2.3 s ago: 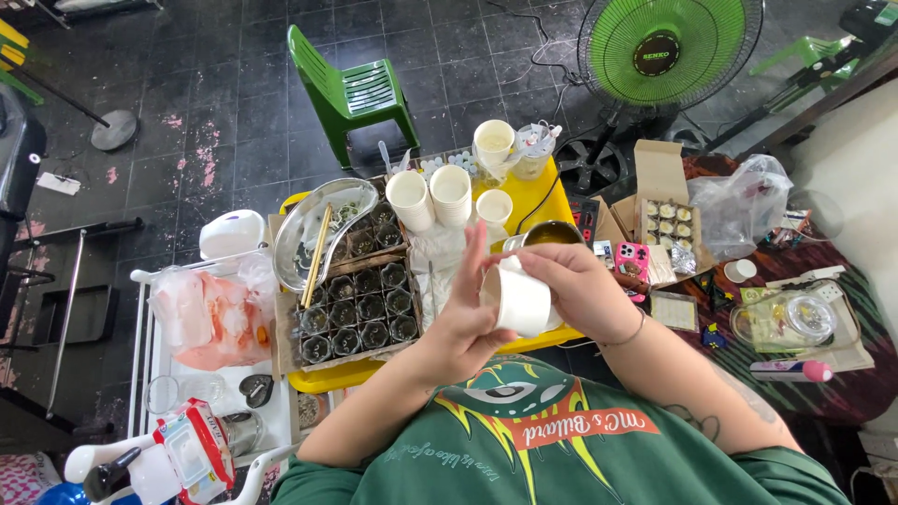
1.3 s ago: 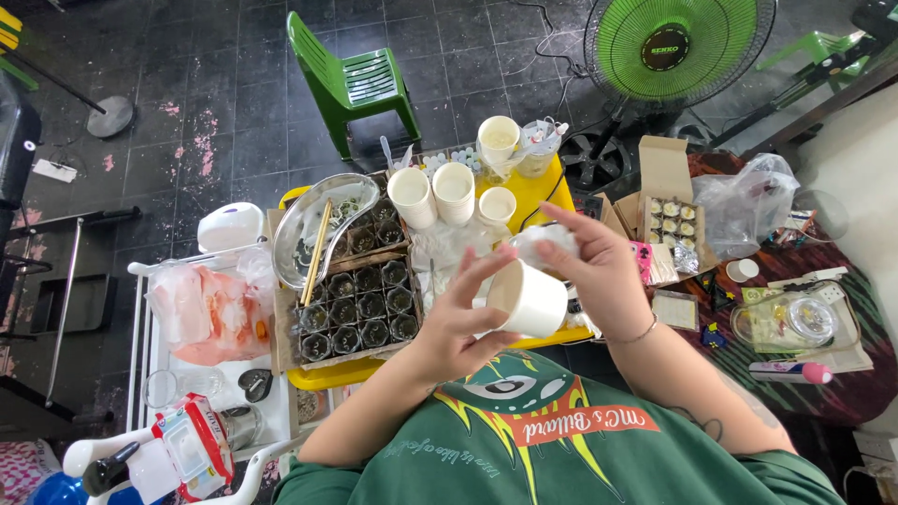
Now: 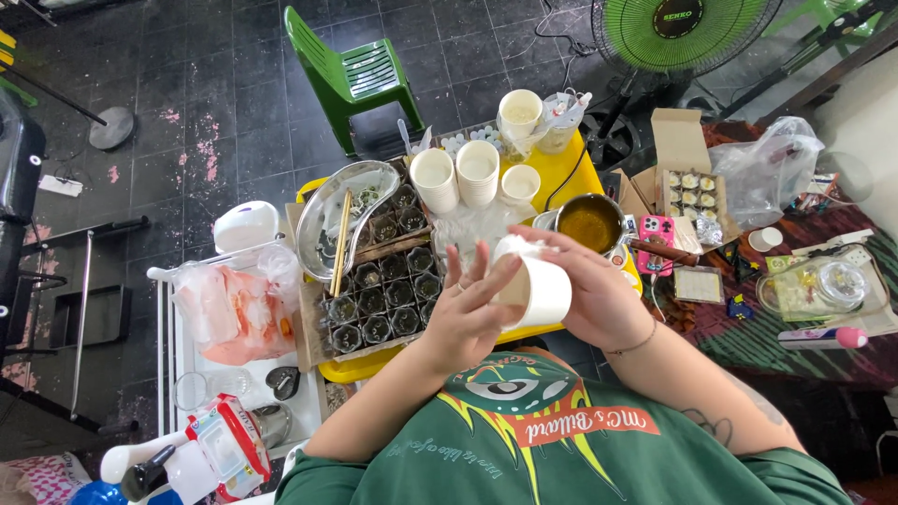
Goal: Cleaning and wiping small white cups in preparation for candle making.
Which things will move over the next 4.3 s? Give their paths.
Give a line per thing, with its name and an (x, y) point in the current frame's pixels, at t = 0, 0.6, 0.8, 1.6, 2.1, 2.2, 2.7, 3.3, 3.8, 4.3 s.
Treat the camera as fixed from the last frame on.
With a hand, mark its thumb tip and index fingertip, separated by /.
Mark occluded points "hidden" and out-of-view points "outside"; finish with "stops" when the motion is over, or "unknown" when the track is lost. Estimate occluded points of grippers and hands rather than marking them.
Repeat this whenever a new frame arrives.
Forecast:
white paper cup: (533, 290) (500, 233) (500, 221) (531, 218) (531, 220) (525, 218) (520, 218) (540, 246) (554, 258) (533, 253)
crumpled white tissue: (516, 248) (609, 199) (595, 233) hidden hidden hidden (607, 186) (585, 252) (579, 283) (564, 268)
small white plastic bottle: hidden (552, 275) (552, 275) (539, 271) (542, 270) (544, 268) (566, 260) stops
left hand: (505, 306)/(515, 312) (525, 256)/(498, 262) (507, 250)/(501, 228) (526, 241)/(537, 215) (530, 244)/(530, 212) (527, 242)/(517, 207) (523, 248)/(506, 200) (558, 280)/(562, 248) (537, 265)/(537, 227) (521, 235)/(523, 220)
right hand: (553, 251)/(516, 231) (628, 211)/(615, 198) (595, 262)/(594, 218) (527, 302)/(531, 250) (528, 305)/(530, 254) (530, 303)/(531, 244) (618, 238)/(608, 177) (647, 264)/(561, 240) (600, 329)/(567, 290) (565, 324)/(551, 273)

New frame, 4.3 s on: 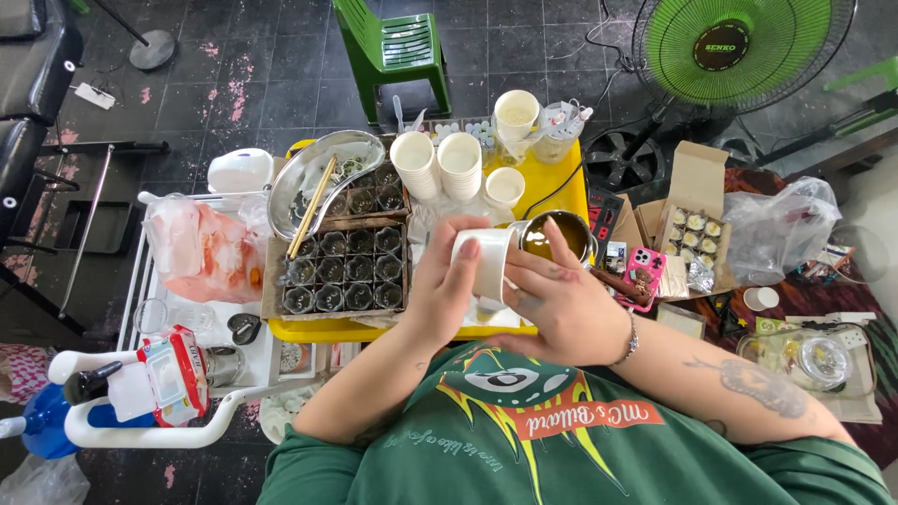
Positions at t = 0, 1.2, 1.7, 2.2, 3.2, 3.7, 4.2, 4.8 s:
white paper cup: (481, 264) (466, 263) (460, 268) (452, 281) (459, 282) (454, 283) (462, 247) (468, 152)
crumpled white tissue: (508, 286) (501, 283) hidden hidden (476, 319) (499, 298) (521, 279) (602, 287)
left hand: (471, 243)/(483, 229) (455, 267)/(451, 226) (409, 249)/(464, 237) (428, 285)/(458, 246) (443, 264)/(471, 255) (445, 271)/(467, 257) (467, 278)/(445, 241) (490, 169)/(459, 140)
right hand: (494, 342)/(494, 288) (504, 303)/(484, 264) (476, 313)/(466, 300) (452, 327)/(446, 305) (494, 337)/(473, 302) (485, 321)/(478, 312) (545, 288)/(546, 253) (626, 299)/(635, 286)

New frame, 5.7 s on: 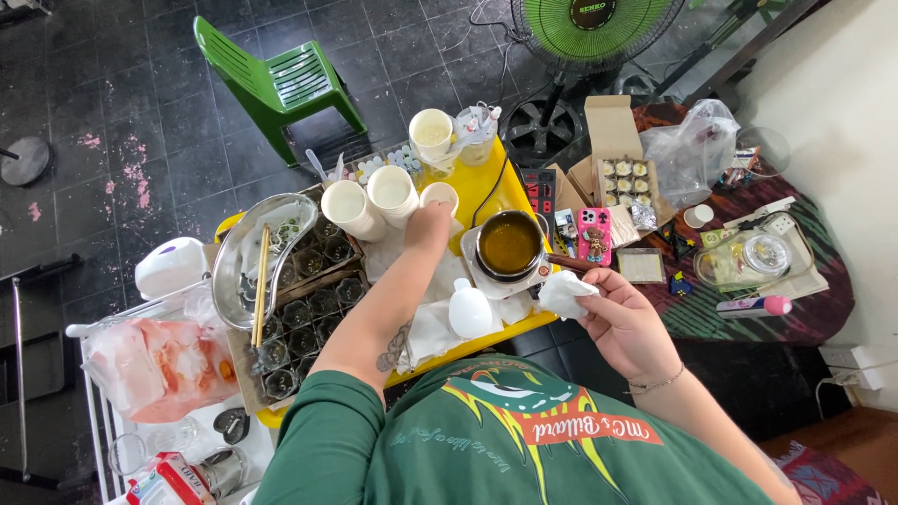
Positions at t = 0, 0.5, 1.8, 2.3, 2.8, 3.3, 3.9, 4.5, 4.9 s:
white paper cup: (438, 201) (443, 194) (451, 258) (453, 256) (432, 289) (442, 325) (447, 340) (440, 330) (452, 328)
crumpled white tissue: (564, 293) (550, 299) hidden hidden (522, 274) (461, 349) (471, 385) (477, 315) (481, 324)
small white plastic bottle: (470, 310) (470, 310) (463, 324) (465, 316) (459, 336) stops
left hand: (444, 219)/(449, 215) (449, 221)/(446, 217) (451, 280)/(464, 267) (451, 277)/(467, 263) (443, 306)/(408, 272) (459, 346)/(436, 315) (449, 363)/(444, 308) (472, 351)/(444, 332) (418, 301)/(455, 295)
right hand: (587, 295)/(587, 282) (572, 302)/(576, 298) (453, 344)/(460, 289) (457, 339)/(468, 282) (538, 289)/(526, 261) (476, 341)/(472, 258) (501, 370)/(464, 341) (492, 337)/(468, 268) (463, 390)/(441, 371)

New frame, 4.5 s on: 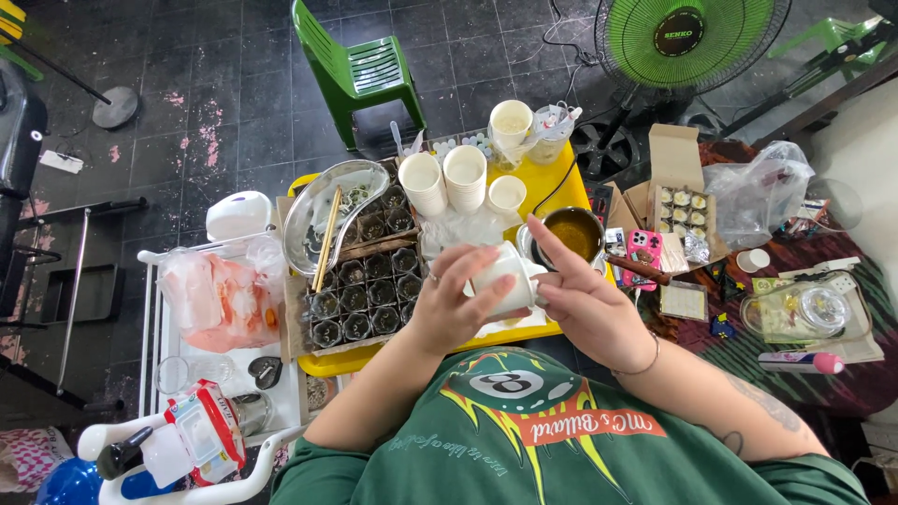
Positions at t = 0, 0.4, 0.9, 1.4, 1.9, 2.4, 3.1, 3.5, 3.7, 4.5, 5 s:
white paper cup: (502, 279) (507, 289) (514, 273) (522, 291) (517, 285) (515, 315) (510, 289) (537, 295) (539, 287) (538, 296) (536, 283)
crumpled white tissue: (535, 278) (539, 286) (544, 297) (556, 310) hidden hidden (518, 268) (503, 262) (508, 253) (505, 263) (522, 248)
left hand: (526, 309)/(511, 277) (480, 256)/(512, 260) (518, 312)/(496, 249) (527, 322)/(506, 249) (499, 312)/(509, 253) (498, 301)/(516, 266) (518, 298)/(519, 280) (541, 336)/(542, 320) (535, 329)/(531, 310) (522, 351)/(527, 325) (528, 324)/(531, 306)
right hand: (548, 299)/(533, 233) (514, 341)/(504, 309) (529, 315)/(536, 267) (539, 325)/(543, 293) (534, 326)/(527, 302) (525, 359)/(518, 321) (535, 300)/(518, 283) (555, 280)/(518, 257) (532, 308)/(528, 255) (540, 322)/(520, 264) (541, 323)/(539, 257)

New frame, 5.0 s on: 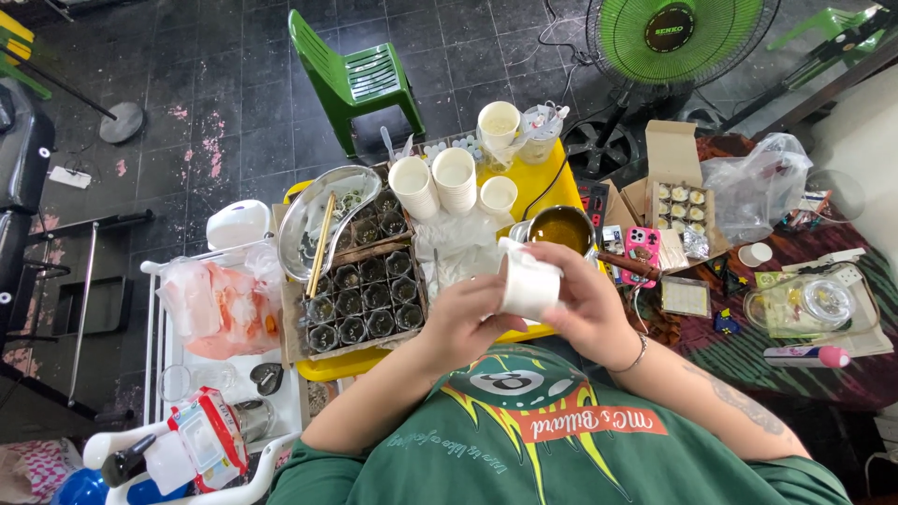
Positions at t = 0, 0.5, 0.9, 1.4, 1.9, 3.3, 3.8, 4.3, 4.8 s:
white paper cup: (528, 285) (444, 167) (453, 168) stops
white paper cup: (497, 195) (497, 195) (497, 195) (497, 191) (510, 195) (520, 266) (525, 269) (516, 290) (491, 288)
crumpled white tissue: (514, 251) (581, 264) (612, 276) (612, 282) (605, 287) hidden (534, 254) (533, 266) (531, 278)
left hand: (524, 326)/(525, 308) (464, 196)/(464, 196) (468, 184)/(462, 171) (491, 214)/(497, 211) (500, 201)/(500, 206) (495, 301)/(499, 296) (512, 308)/(509, 300) (497, 321)/(517, 316) (508, 318)/(476, 273)
right hand: (535, 325)/(531, 259) (610, 263)/(588, 249) (641, 272)/(620, 262) (645, 275)/(617, 266) (639, 281)/(614, 271) (521, 303)/(512, 239) (527, 314)/(533, 238) (560, 273)/(512, 266) (545, 286)/(526, 263)

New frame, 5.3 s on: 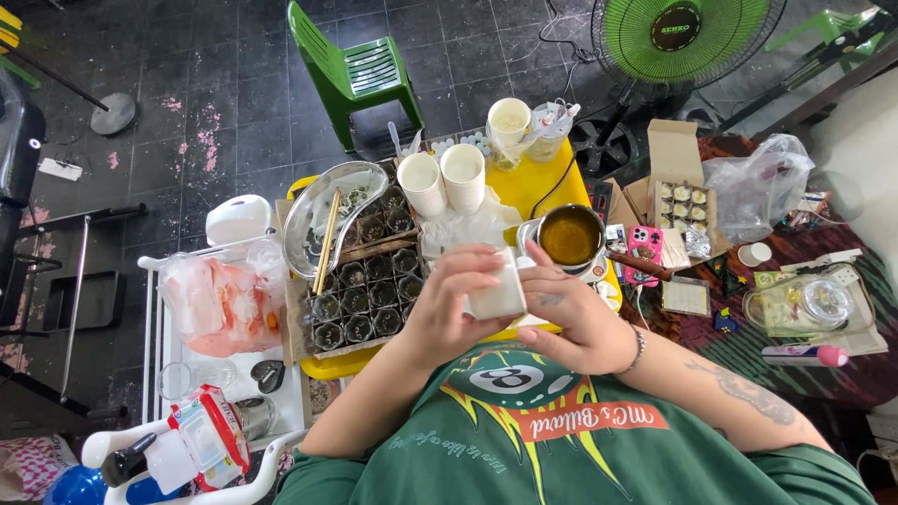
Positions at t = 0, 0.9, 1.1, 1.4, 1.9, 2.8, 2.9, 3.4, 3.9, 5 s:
white paper cup: (495, 285) (491, 291) (495, 292) (494, 285) (508, 274) (495, 268) (495, 268) (495, 271) (513, 324) (455, 157)
crumpled white tissue: (533, 294) (526, 324) (535, 302) (525, 317) (551, 301) (523, 302) (516, 311) (528, 295) hidden (604, 303)
left hand: (519, 315)/(488, 278) (504, 306)/(488, 258) (511, 309)/(500, 300) (511, 311)/(494, 261) (524, 322)/(496, 266) (511, 317)/(481, 247) (477, 287)/(480, 233) (519, 314)/(468, 251) (487, 285)/(524, 334) (477, 173)/(438, 135)
right hand: (525, 332)/(500, 309) (523, 327)/(502, 320) (530, 313)/(501, 310) (511, 334)/(499, 305) (524, 315)/(520, 303) (510, 303)/(505, 291) (516, 311)/(505, 300) (508, 304)/(504, 296) (523, 363)/(521, 344) (615, 296)/(601, 297)

